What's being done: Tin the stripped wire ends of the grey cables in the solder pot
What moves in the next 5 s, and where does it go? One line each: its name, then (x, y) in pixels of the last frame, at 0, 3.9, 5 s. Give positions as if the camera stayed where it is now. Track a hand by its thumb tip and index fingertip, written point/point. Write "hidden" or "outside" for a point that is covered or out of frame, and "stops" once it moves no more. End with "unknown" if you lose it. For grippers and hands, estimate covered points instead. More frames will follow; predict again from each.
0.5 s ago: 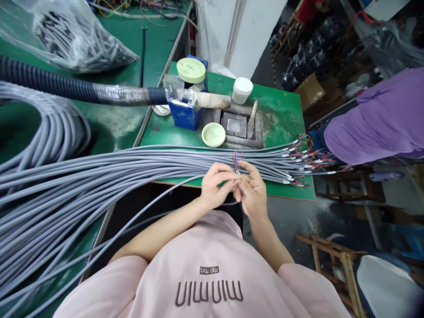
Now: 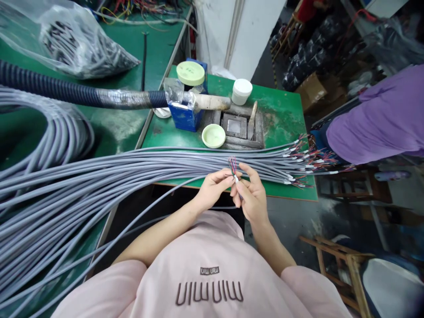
grey cable with stripped wire ends: (238, 185) (251, 136) (254, 132)
right hand: (236, 182)/(239, 165) (226, 114)/(225, 117) (242, 105)/(242, 111)

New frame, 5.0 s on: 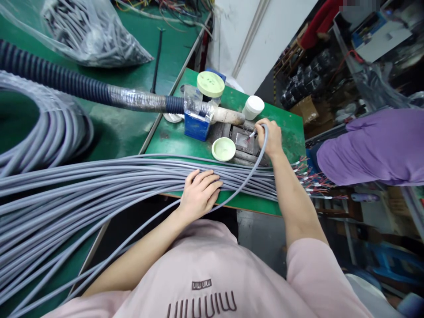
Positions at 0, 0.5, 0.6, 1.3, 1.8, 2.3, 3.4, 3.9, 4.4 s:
grey cable with stripped wire ends: (263, 150) (288, 193) (270, 213) (241, 223) (238, 232) (276, 255) (254, 232) hidden hidden
grey cable with stripped wire ends: hidden hidden hidden hidden hidden hidden (267, 218) (236, 214) (253, 237)
left hand: (217, 190)/(224, 184) (221, 191)/(227, 188) (231, 196)/(235, 191) (242, 215)/(246, 218) (240, 216)/(240, 228) (239, 222)/(238, 219) (228, 210)/(227, 205) (243, 200)/(238, 203) (258, 241)/(244, 246)
right hand: (256, 123)/(254, 128) (270, 171)/(265, 163) (258, 199)/(253, 196) (245, 233)/(235, 234) (240, 238)/(230, 242) (287, 253)/(278, 243) (327, 234)/(315, 223) (242, 233)/(240, 234) (250, 221)/(246, 224)

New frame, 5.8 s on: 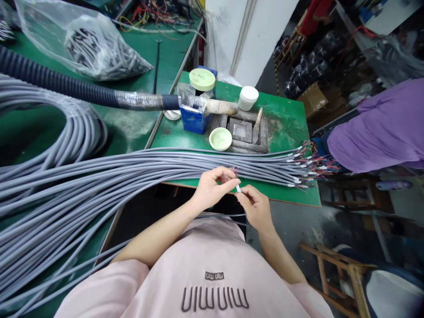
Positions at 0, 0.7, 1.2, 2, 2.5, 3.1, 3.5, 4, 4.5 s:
grey cable with stripped wire ends: (241, 196) (253, 193) (263, 185) (255, 177) (265, 169) (265, 172) (266, 171) (259, 184) (258, 186)
left hand: (240, 182)/(235, 182) (241, 182)/(238, 183) (219, 171)/(219, 170) (221, 178)/(225, 176) stops
right hand: (238, 193)/(238, 199) (244, 183)/(241, 181) (241, 146)/(242, 153) (221, 137)/(222, 140) (250, 126)/(248, 128) (248, 130)/(247, 131) (248, 130)/(247, 132) (228, 134)/(228, 139) (225, 136)/(226, 140)

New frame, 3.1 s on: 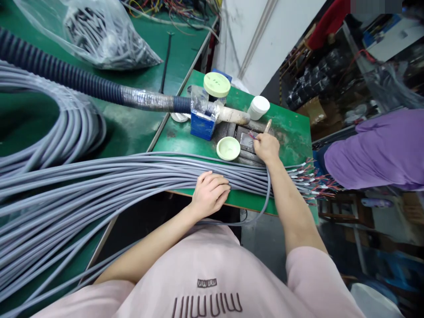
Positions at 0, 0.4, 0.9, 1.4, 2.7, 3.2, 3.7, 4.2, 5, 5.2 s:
grey cable with stripped wire ends: (269, 185) (269, 185) (265, 201) (263, 202) (270, 187) (255, 201) (241, 202) (242, 200) (238, 223) (239, 221)
left hand: (227, 190)/(231, 189) (228, 190)/(230, 190) (227, 190)/(230, 189) (227, 190)/(230, 190) (227, 191)/(230, 190) (231, 191)/(233, 189) (236, 191)/(236, 189) (243, 198)/(246, 195) (241, 212)/(243, 210) (243, 213)/(243, 212)
right hand: (256, 141)/(254, 142) (256, 141)/(254, 142) (237, 145)/(236, 150) (234, 146)/(234, 150) (256, 141)/(255, 143) (250, 174)/(250, 177) (239, 197)/(235, 185) (242, 202)/(243, 185) (264, 184)/(259, 188) (243, 197)/(241, 198)

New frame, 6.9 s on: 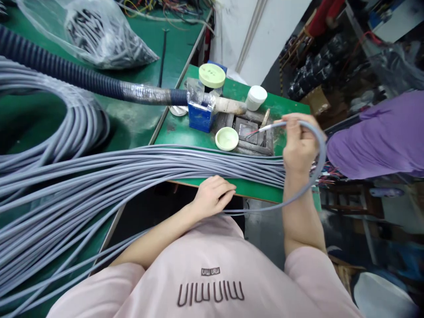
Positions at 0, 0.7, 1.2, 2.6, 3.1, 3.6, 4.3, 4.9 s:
grey cable with stripped wire ends: (322, 150) (255, 154) (255, 153) (273, 142) (258, 183) (244, 202) (234, 200) (231, 207)
left hand: (233, 193)/(237, 191) (230, 190)/(232, 187) (230, 189)/(232, 187) (230, 189)/(232, 186) (232, 184)/(236, 186) (241, 191)/(246, 195) (237, 187)/(238, 200) (230, 186)/(238, 197)
right hand: (295, 120)/(282, 119) (234, 130)/(233, 131) (233, 129)/(232, 130) (261, 115)/(259, 117) (248, 173)/(240, 167) (239, 202)/(239, 201) (232, 203)/(232, 210) (231, 205)/(226, 214)

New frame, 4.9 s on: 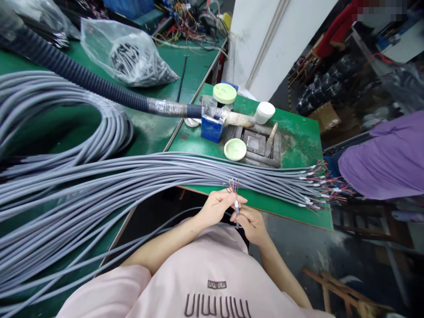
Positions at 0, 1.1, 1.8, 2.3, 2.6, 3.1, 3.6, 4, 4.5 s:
grey cable with stripped wire ends: (237, 216) (234, 220) (236, 222) (287, 248) (287, 245) (251, 228) hidden hidden hidden
grey cable with stripped wire ends: hidden hidden hidden hidden hidden (275, 199) (252, 214) (244, 211) (243, 210)
left hand: (237, 194)/(244, 206) (239, 192)/(240, 206) (238, 194)/(244, 207) (251, 221)/(255, 216) (247, 195)/(251, 192) (253, 192)/(252, 191) (252, 211)/(250, 204) (242, 194)/(237, 193) (243, 190)/(235, 194)
right hand: (237, 213)/(232, 223) (236, 217)/(230, 229) (234, 219)/(229, 229) (288, 243)/(280, 253) (274, 249)/(276, 260) (274, 206)/(264, 194) (247, 217)/(245, 230) (240, 216)/(233, 219) (238, 216)/(232, 217)

